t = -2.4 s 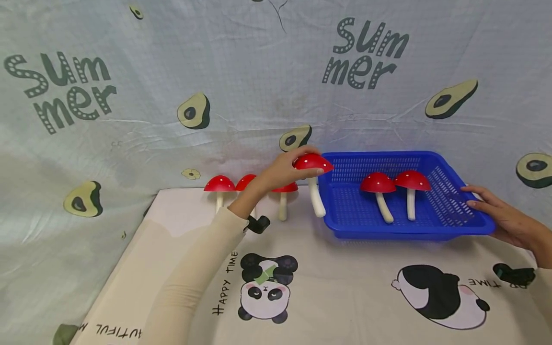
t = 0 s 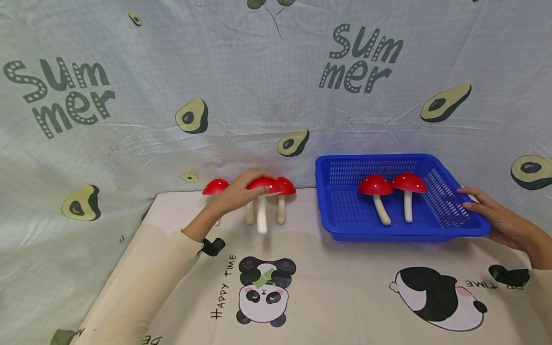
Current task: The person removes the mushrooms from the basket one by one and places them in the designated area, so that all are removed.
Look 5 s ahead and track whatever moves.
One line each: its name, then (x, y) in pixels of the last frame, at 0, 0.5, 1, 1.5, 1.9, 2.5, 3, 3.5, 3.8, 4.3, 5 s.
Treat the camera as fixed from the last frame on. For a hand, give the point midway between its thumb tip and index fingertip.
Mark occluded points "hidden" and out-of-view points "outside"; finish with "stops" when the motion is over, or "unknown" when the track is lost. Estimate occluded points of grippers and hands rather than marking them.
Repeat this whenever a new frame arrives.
red-capped toy mushroom: (262, 199) (257, 202) (249, 212) (241, 217) (234, 219) (232, 221) (225, 222) (223, 225) (220, 224) (215, 229) (211, 234)
left hand: (268, 184) (263, 190) (256, 200) (246, 205) (239, 206) (240, 208) (233, 209) (228, 213) (227, 211) (222, 215) (216, 219)

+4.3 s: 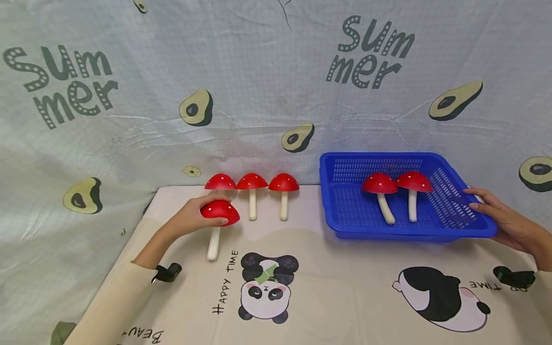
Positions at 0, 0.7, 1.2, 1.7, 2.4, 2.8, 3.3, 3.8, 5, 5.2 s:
red-capped toy mushroom: (218, 224) (213, 229) (214, 234) (214, 234) (209, 232) (207, 234) stops
left hand: (225, 210) (219, 214) (220, 220) (219, 222) (217, 221) (216, 222) (216, 221) (209, 213) (251, 193) (262, 193)

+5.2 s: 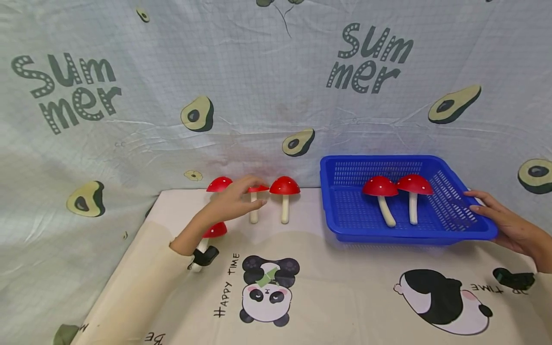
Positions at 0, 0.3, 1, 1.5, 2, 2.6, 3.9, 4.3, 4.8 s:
left hand: (263, 196) (273, 198) (280, 199) (290, 198) (314, 190) (332, 181) (368, 172) (377, 168) (380, 173)

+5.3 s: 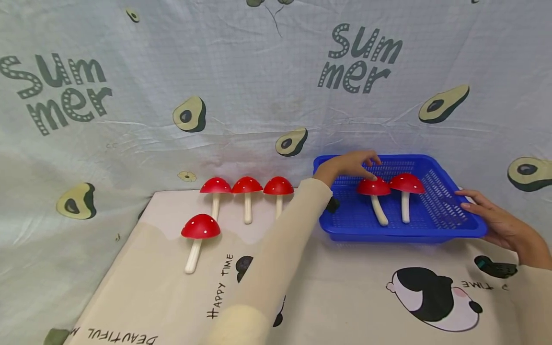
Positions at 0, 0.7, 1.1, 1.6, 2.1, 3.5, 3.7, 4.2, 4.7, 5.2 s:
red-capped toy mushroom: (374, 196) (375, 195) (374, 197) (378, 189) (371, 182) (354, 178) (348, 178) (341, 180) (326, 186) (332, 182)
left hand: (375, 173) (381, 179) (382, 191) (385, 179) (380, 170) (367, 164) (363, 164) (352, 166) (341, 171) (336, 167)

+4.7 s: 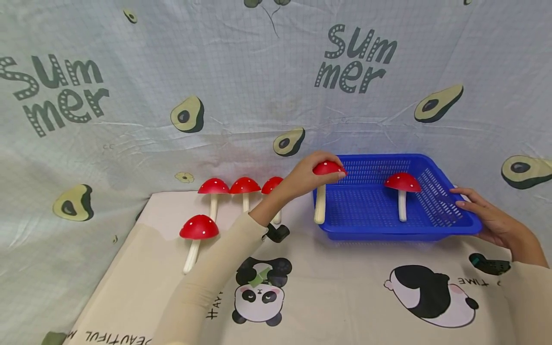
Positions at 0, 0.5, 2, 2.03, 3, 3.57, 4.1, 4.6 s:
red-capped toy mushroom: (324, 185) (330, 181) (304, 196) (303, 196) (293, 198) (281, 200) (264, 209) (254, 215)
left hand: (338, 170) (334, 166) (314, 182) (313, 182) (304, 187) (292, 187) (275, 196) (264, 202)

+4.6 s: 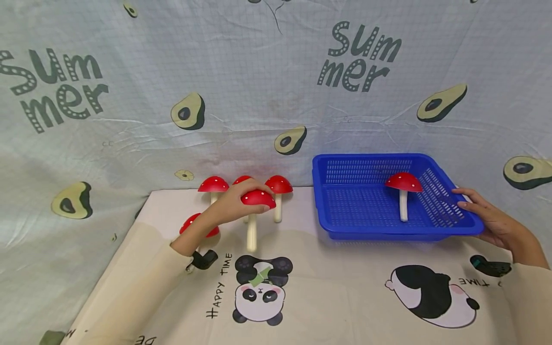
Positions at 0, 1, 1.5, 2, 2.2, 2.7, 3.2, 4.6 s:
red-capped toy mushroom: (255, 214) (247, 224) (245, 227) (244, 231) (243, 232) (241, 234) (242, 236) (239, 241)
left hand: (266, 201) (258, 213) (256, 218) (253, 221) (252, 222) (249, 225) (251, 225) (249, 232)

